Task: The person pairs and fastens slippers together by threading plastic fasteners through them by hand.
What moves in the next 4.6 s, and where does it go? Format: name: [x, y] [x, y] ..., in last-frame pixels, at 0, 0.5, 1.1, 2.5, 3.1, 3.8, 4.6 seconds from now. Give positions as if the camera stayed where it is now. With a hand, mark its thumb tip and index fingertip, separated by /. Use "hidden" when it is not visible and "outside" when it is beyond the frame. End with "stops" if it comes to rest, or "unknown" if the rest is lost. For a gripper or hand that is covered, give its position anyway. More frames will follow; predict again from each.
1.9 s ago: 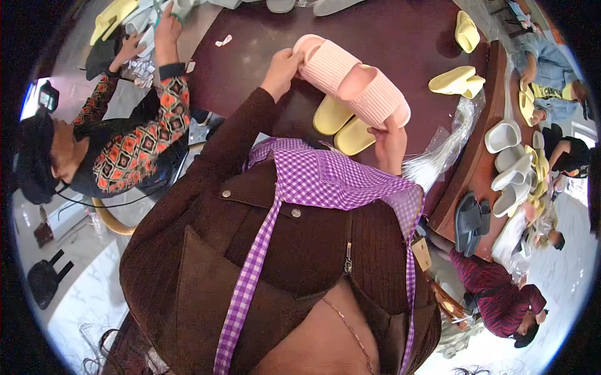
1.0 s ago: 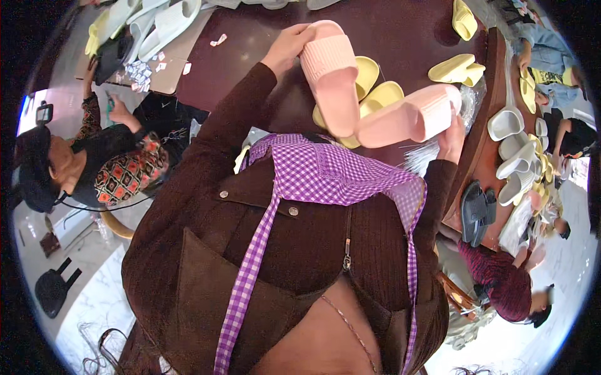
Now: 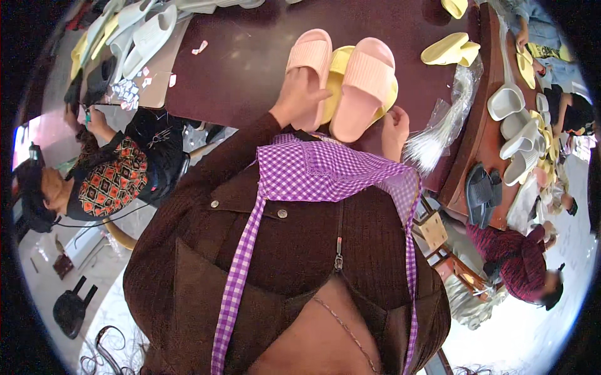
pink slipper: [308, 73] [313, 68] [335, 87] [256, 60] [239, 62] [258, 69] [311, 82]
pink slipper: [363, 89] [327, 83] [380, 99] [269, 51] [280, 62] [296, 71] [296, 71]
pair of yellow slippers: [352, 86] [347, 104] [387, 142] [493, 90] [494, 180] stops
thin white plastic fastener: hidden hidden hidden hidden hidden [388, 114] [355, 143]
left hand: [325, 87]/[310, 69] [327, 69]/[312, 62] [361, 76]/[346, 67] [254, 44]/[252, 36] [261, 77]/[257, 69] [270, 98]/[268, 87] [343, 104]/[347, 110]
right hand: [390, 112]/[396, 109] [373, 119]/[376, 112] [372, 126]/[377, 134] [475, 103]/[481, 104] [387, 89]/[387, 89] [392, 100]/[389, 106] [359, 153]/[362, 150]

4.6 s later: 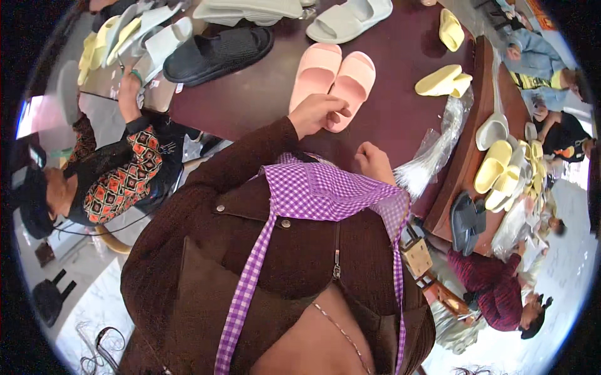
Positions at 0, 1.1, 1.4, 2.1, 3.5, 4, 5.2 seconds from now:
pink slipper: [314, 78] [314, 78] [314, 78] [314, 78] [314, 77] [313, 81] [312, 99]
pink slipper: [350, 88] [347, 91] [347, 90] [354, 89] [349, 98] [338, 126] [336, 134]
thin white plastic fastener: [355, 142] [341, 112] [340, 110] [340, 108] [383, 68] [342, 84] [329, 63]
left hand: [343, 103]/[347, 109] [334, 111]/[339, 110] [332, 109]/[339, 109] [340, 113]/[344, 109] [331, 91]/[333, 96] [331, 88]/[332, 91] [329, 98]/[330, 98]
right hand: [359, 152]/[362, 150] [350, 109]/[346, 100] [347, 117]/[345, 105] [349, 107]/[355, 93] [377, 72]/[380, 72] [351, 82]/[351, 80] [335, 70]/[336, 68]

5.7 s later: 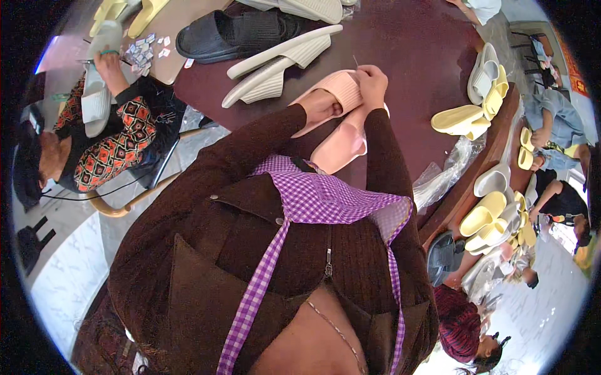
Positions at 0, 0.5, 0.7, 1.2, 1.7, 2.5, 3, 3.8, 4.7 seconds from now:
pink slipper: [329, 97] [337, 104] [338, 113] [335, 122] [335, 133] [337, 136] [340, 127] [337, 103] [468, 187]
pink slipper: [342, 140] [347, 141] [349, 149] [348, 162] [346, 178] [344, 178] [339, 175] [361, 136] [482, 216]
light grey ribbed slipper: [255, 83] [255, 83] [255, 83] [255, 83] [255, 83] [255, 83] [255, 83] [266, 79] [307, 114]
light grey ribbed slipper: [287, 50] [287, 50] [287, 50] [287, 50] [287, 50] [287, 50] [287, 50] [303, 51] [341, 85]
thin white plastic fastener: [356, 62] [369, 86] [375, 96] [391, 106] [376, 129] [370, 132] [372, 130] hidden hidden
left hand: [343, 99]/[346, 99] [352, 89]/[359, 81] [371, 100]/[379, 96] [368, 107]/[377, 110] [372, 126]/[382, 126] [371, 125]/[369, 134] [372, 129]/[374, 132] [247, 93]/[256, 52] [278, 111]/[291, 84]
right hand: [359, 71]/[360, 70] [376, 91]/[376, 86] [381, 100]/[381, 94] [388, 114]/[389, 108] [384, 133]/[385, 124] [378, 135]/[378, 129] [378, 134]/[379, 130] [347, 118]/[352, 122] [481, 213]/[485, 215]

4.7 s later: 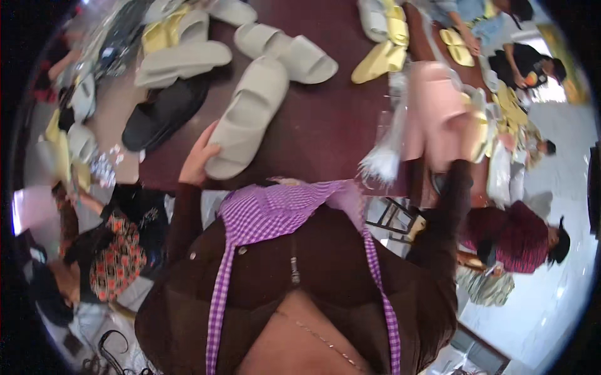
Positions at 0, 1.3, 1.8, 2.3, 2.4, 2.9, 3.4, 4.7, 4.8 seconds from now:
pink slipper: [424, 108] [484, 89] stops
pink slipper: [448, 117] [488, 98] stops
light grey ribbed slipper: [239, 134] [242, 130] [265, 126] stops
light grey ribbed slipper: [256, 98] [330, 132] [306, 125] [306, 132] stops
thin white plastic fastener: hidden hidden hidden hidden hidden [363, 166] [348, 151] [365, 150] [367, 149]
left hand: [219, 146]/[220, 122] [200, 129]/[201, 117] [254, 90]/[257, 76] [225, 132]/[221, 121] [223, 135]/[220, 125] [242, 137]/[241, 128] [307, 152]/[314, 142] [298, 133]/[303, 134] [283, 126]/[287, 126]
right hand: [451, 119]/[456, 118] [362, 142]/[367, 133] [325, 90]/[330, 82] [378, 156]/[380, 157] [374, 164]/[374, 168] [358, 166]/[362, 174] [335, 175]/[337, 181] [380, 139]/[388, 139] [380, 139]/[388, 139]

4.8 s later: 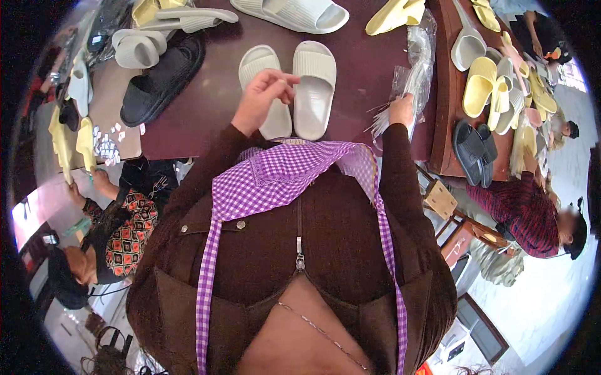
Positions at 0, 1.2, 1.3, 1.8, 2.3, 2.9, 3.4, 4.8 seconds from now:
light grey ribbed slipper: [264, 88] [264, 88] [264, 88] [264, 88] [264, 88] [263, 90] [263, 90] [250, 101]
light grey ribbed slipper: [314, 89] [314, 89] [314, 89] [314, 89] [314, 89] [314, 89] [304, 88] [291, 93]
thin white plastic fastener: [383, 107] [340, 94] [325, 98] [322, 137] [313, 108] [337, 56] [310, 40] [290, 57]
left hand: [283, 83]/[289, 83] [299, 92]/[305, 89] [314, 100]/[320, 98] [291, 134]/[289, 129] [285, 123]/[284, 120] [284, 99]/[283, 95] [281, 98]/[281, 89] [276, 55]/[280, 54]
right hand: [397, 96]/[406, 97] [322, 107]/[322, 102] [332, 103]/[332, 102] [343, 131]/[343, 134] [325, 106]/[327, 107] [346, 65]/[346, 66] [314, 43]/[316, 42] [303, 44]/[299, 41]

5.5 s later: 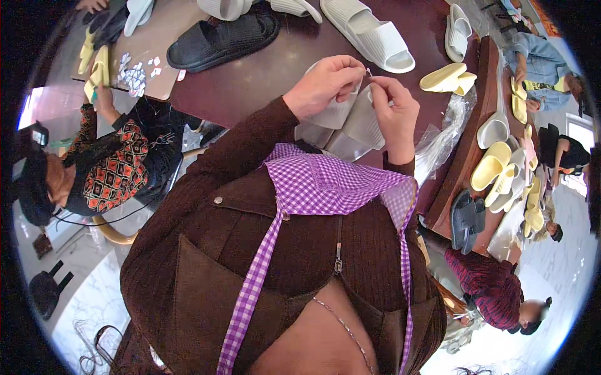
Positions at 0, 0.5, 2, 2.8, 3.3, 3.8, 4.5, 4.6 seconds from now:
light grey ribbed slipper: [325, 108] [326, 105] [455, 141] [492, 129] stops
light grey ribbed slipper: [361, 125] [358, 123] [487, 142] [508, 146] stops
light grey ribbed slipper: [350, 17] [350, 17] [350, 17] [350, 14] [330, 75] [291, 63] [324, 80] [323, 81]
light grey ribbed slipper: [383, 45] [383, 45] [383, 45] [369, 52] [362, 125] [394, 144] [366, 102] [366, 102]
left hand: [362, 72]/[365, 75] [363, 75]/[365, 76] [305, 104]/[307, 105] [300, 100]/[303, 103] [302, 63]/[306, 68] [267, 30]/[273, 31] [306, 79]/[306, 67] [306, 80]/[308, 68]
right hand: [376, 85]/[375, 78] [372, 84]/[373, 78] [474, 150]/[479, 153] [382, 78]/[378, 78] [378, 156]/[374, 155] [441, 156]/[438, 151] [417, 131]/[418, 126] [414, 135]/[415, 131]

